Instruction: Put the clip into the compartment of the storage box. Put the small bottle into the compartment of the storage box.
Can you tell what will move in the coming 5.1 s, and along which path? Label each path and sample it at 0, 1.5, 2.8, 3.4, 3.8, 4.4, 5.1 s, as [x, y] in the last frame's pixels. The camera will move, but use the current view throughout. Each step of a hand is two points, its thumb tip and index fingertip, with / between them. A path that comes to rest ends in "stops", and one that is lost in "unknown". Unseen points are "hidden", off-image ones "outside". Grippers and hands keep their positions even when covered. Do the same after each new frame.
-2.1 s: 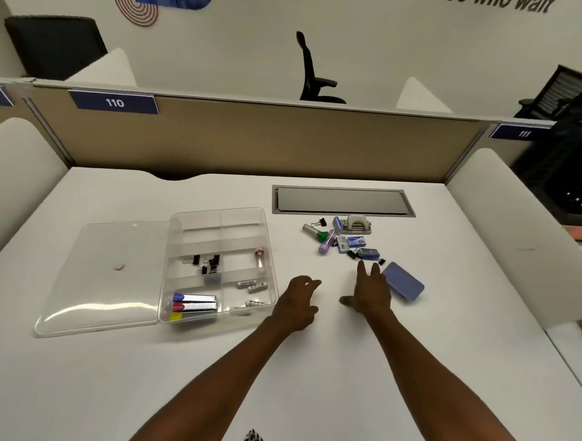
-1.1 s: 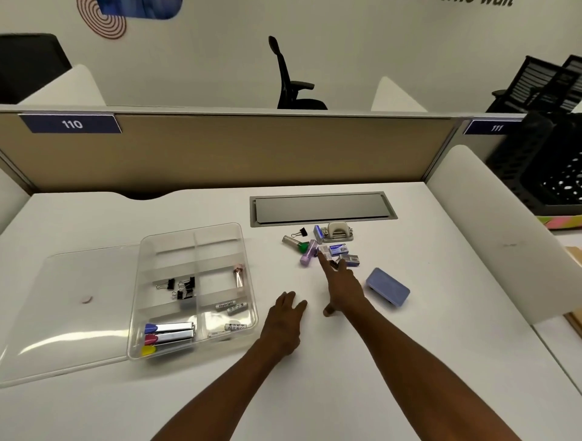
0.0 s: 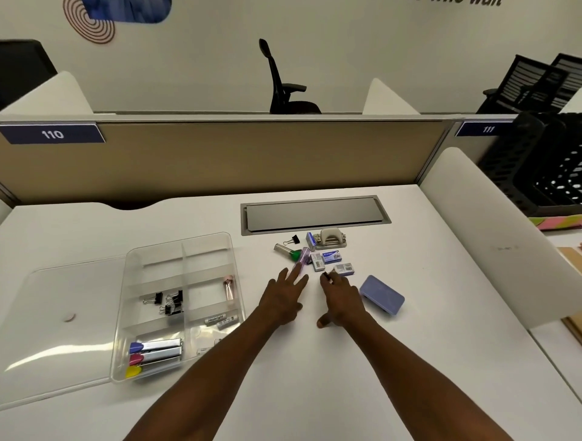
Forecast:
pair of black binder clips: hidden [333, 292] [324, 294] [289, 319] [242, 313] [166, 302] hidden
black binder clip: hidden [313, 268] [292, 323] [284, 321] [238, 313] [162, 300] hidden
left hand: [300, 305]/[304, 272] [311, 268]/[312, 256] [286, 316]/[294, 311] [282, 306]/[293, 309] unknown
right hand: [317, 324]/[324, 274] [319, 312]/[342, 294] [318, 298]/[320, 290] [291, 318]/[288, 315] unknown

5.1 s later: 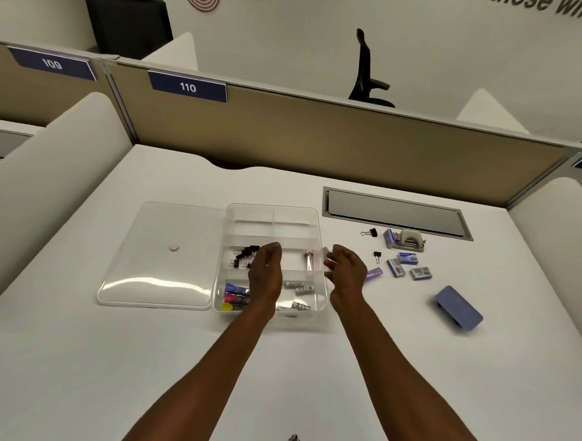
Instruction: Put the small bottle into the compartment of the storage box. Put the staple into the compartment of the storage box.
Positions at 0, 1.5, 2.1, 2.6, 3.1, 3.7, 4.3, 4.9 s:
small purple bottle: [373, 274] [296, 248] [291, 243] hidden hidden hidden [280, 261] [280, 261]
small green-capped bottle: [326, 254] [331, 260] [328, 242] [301, 251] [298, 257] stops
small black binder clip: [377, 256] [377, 256] [377, 256] [377, 256] [377, 256] [377, 256] [366, 272] [366, 276]
left hand: [281, 248]/[285, 247] [305, 255]/[293, 245] [293, 250]/[285, 230] [294, 261]/[289, 256] [290, 259]/[293, 251] [307, 255]/[311, 250] [355, 268]/[360, 264] [361, 247]/[382, 226]
right hand: [336, 256]/[337, 250] [330, 267]/[342, 255] [325, 244]/[334, 233] [299, 255]/[301, 253] [307, 259]/[301, 255] [352, 267]/[357, 252] [367, 273]/[367, 273] [371, 279]/[369, 272]

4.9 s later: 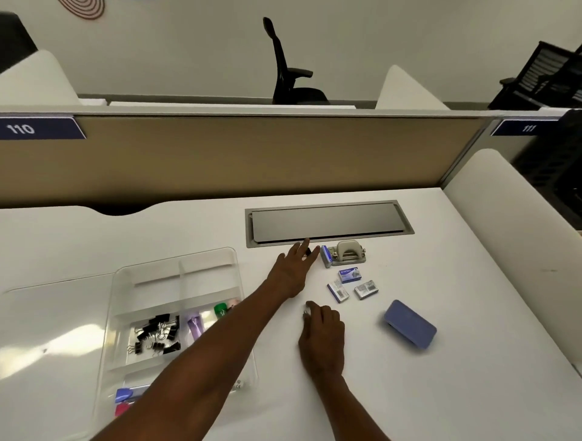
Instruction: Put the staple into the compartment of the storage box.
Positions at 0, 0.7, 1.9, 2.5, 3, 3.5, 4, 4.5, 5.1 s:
small black binder clip: [307, 311] [316, 312] [137, 354] [154, 349] hidden hidden hidden hidden hidden
black binder clip: [307, 252] [309, 296] [152, 326] [166, 338] hidden hidden hidden hidden hidden
small staple box: [366, 289] [366, 289] [366, 289] [366, 289] [366, 289] [366, 289] [366, 289] [364, 296] [361, 305]
left hand: [297, 276]/[314, 246] [307, 304]/[309, 296] [133, 341]/[141, 322] [147, 360]/[162, 342] [151, 350]/[171, 333] [185, 338]/[197, 325] [295, 357]/[305, 349] [332, 322]/[336, 302] [338, 307]/[336, 293]
right hand: [311, 317]/[309, 307] [315, 313]/[312, 317] [150, 323]/[133, 341] [165, 342]/[158, 334] [177, 340]/[169, 333] [303, 336]/[303, 326] [358, 359]/[367, 341] [338, 351]/[355, 282] [337, 343]/[350, 290]

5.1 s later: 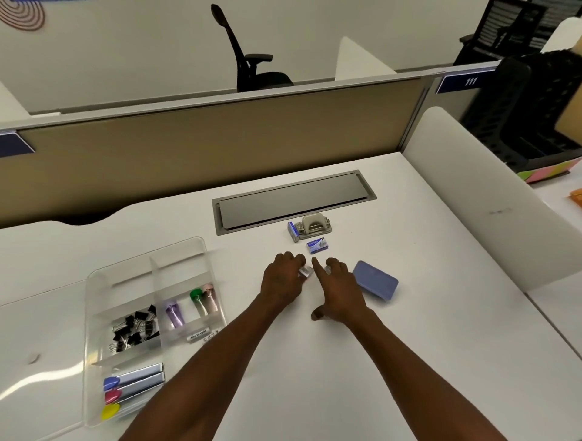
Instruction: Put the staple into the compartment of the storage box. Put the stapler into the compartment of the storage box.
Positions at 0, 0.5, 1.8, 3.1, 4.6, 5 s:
small staple box: [306, 271] [306, 273] [284, 275] [171, 293] hidden hidden
small staple box: [327, 270] [319, 279] [302, 277] [175, 301] hidden hidden
small blue staple box: [317, 246] [317, 246] [316, 252] [183, 276] hidden hidden
left hand: [305, 275]/[303, 263] [298, 286]/[300, 261] [290, 281]/[278, 263] [165, 303]/[151, 280] [166, 294]/[191, 293] [246, 326]/[248, 319]
right hand: [308, 308]/[315, 258] [316, 283]/[318, 268] [318, 260]/[318, 243] [172, 284]/[167, 279] [240, 275]/[235, 273] [329, 285]/[343, 260]

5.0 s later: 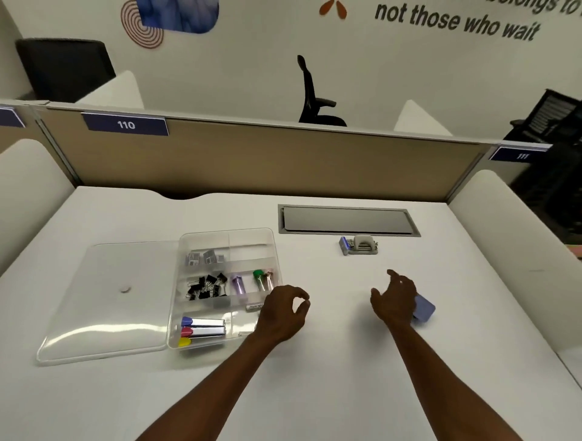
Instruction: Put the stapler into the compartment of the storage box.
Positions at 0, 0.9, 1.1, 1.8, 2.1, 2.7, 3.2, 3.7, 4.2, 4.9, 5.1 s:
small blue staple box: [345, 246] [345, 246] [345, 246] [345, 246] [345, 246] [345, 246] [345, 246] [345, 246] [338, 257] [250, 249] [221, 248]
blue hole punch: [421, 307] [330, 283] [303, 286] [259, 243] [261, 247] [263, 248] [261, 247] [253, 246] stops
left hand: [306, 303]/[307, 299] [311, 300]/[304, 275] [313, 300]/[304, 270] [252, 247]/[255, 236] [253, 253]/[256, 241] [251, 250]/[254, 242] [255, 252]/[255, 240] [281, 267]/[281, 261] [289, 281]/[290, 277] [255, 310]/[243, 291] [257, 315]/[244, 294]
right hand: [374, 294]/[389, 276] [329, 277]/[339, 265] [313, 275]/[316, 272] [266, 278]/[275, 250] [262, 282]/[263, 270] [264, 283]/[262, 272] [264, 281]/[266, 270] [340, 267]/[347, 246] [339, 266]/[341, 250] [251, 246]/[247, 245] [226, 247]/[221, 249]

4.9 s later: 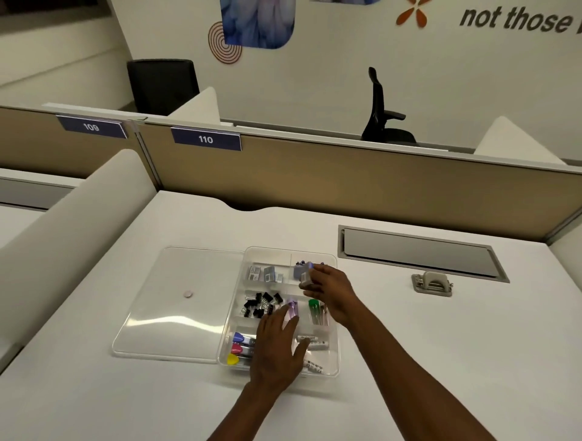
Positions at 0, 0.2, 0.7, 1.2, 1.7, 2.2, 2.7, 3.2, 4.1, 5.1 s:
small blue staple box: [307, 274] [278, 268] [263, 265] stops
grey metal hole punch: [433, 284] [433, 284] [433, 284] [433, 284] [416, 289] [420, 300] [383, 289] [301, 271] [308, 279] [312, 280]
left hand: [309, 343]/[297, 319] [310, 349]/[298, 322] [304, 343]/[297, 321] [304, 342]/[297, 322] [303, 343]/[296, 323] [303, 343]/[295, 323] [306, 339]/[296, 319] [307, 337]/[298, 325] [308, 340]/[299, 323] [300, 291]/[299, 278]
right hand: [310, 274]/[306, 272] [285, 270]/[279, 271] [360, 279]/[357, 279] [424, 303]/[434, 271] [429, 305]/[423, 281] [434, 312]/[429, 296] [373, 305]/[385, 282] [304, 284]/[304, 263] [308, 301]/[307, 283] [328, 289]/[330, 275]

